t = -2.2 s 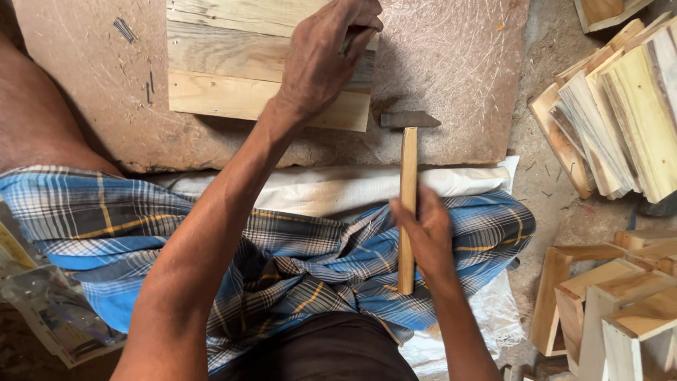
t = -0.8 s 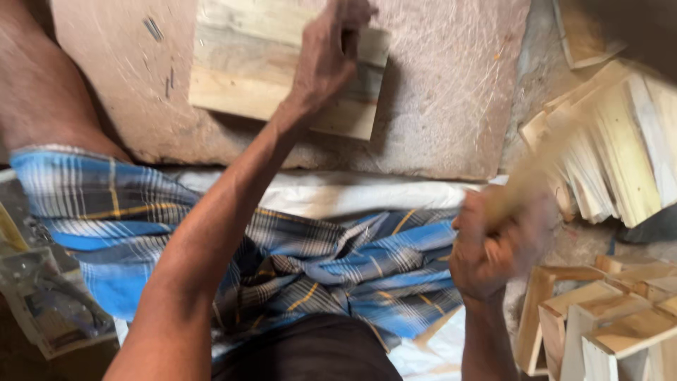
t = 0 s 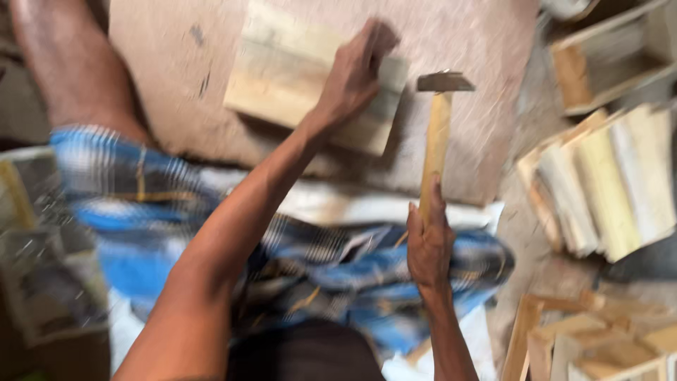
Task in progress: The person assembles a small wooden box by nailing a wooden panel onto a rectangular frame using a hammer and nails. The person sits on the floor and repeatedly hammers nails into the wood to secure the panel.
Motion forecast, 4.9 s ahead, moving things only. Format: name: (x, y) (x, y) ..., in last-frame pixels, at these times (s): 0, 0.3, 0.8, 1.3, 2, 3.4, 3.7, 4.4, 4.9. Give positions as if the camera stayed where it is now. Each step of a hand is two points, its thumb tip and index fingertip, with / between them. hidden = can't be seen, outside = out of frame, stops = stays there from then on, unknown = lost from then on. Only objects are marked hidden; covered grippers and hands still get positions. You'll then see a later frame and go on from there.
hammer with wooden handle: (436, 143) (413, 193) (414, 192) (416, 184) (430, 185) hidden (474, 161) (439, 187) (441, 180)
left hand: (372, 53)/(385, 27) (320, 37)/(327, 17) (194, 39)/(182, 23) (177, 20)/(171, 12) (403, 91)/(406, 81) (372, 79)/(393, 62) (340, 65)/(347, 43) (199, 76)/(196, 71) (386, 116)/(404, 106)
right hand: (407, 208)/(431, 180) (388, 247)/(418, 213) (388, 238)/(418, 210) (392, 231)/(422, 204) (409, 223)/(437, 188) (430, 221)/(449, 191) (447, 231)/(476, 207) (420, 238)/(445, 211) (420, 233)/(451, 203)

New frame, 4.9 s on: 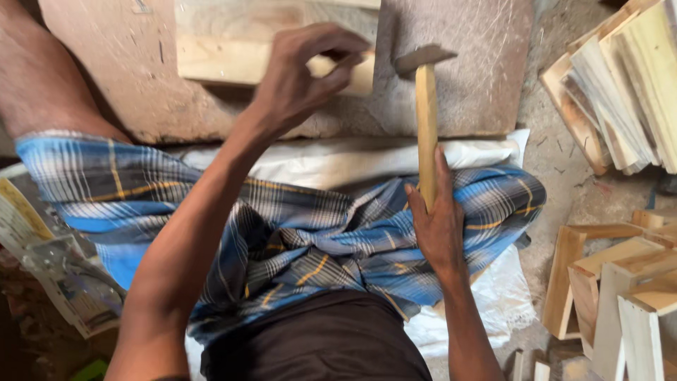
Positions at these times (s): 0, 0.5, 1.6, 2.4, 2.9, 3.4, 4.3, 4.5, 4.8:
hammer with wooden handle: (426, 122) (426, 108) (654, 268) (444, 141) (431, 136) (558, 111) (384, 167) stops
small wooden box with slatted panel: (275, 34) (275, 34) (275, 34) (252, 2) outside outside (482, 102) (671, 10) outside
left hand: (340, 56)/(357, 37) (361, 54)/(357, 46) (315, 86)/outside (313, 47)/outside outside outside (521, 69)/outside (352, 96)/(323, 30) (203, 111)/(188, 82)
right hand: (410, 187)/(442, 147) (407, 177)/(436, 135) (476, 205)/(473, 216) (419, 218)/(450, 181) (409, 212)/(454, 171) (483, 165)/(512, 152) (486, 158)/(503, 131) (600, 105)/(629, 109) outside

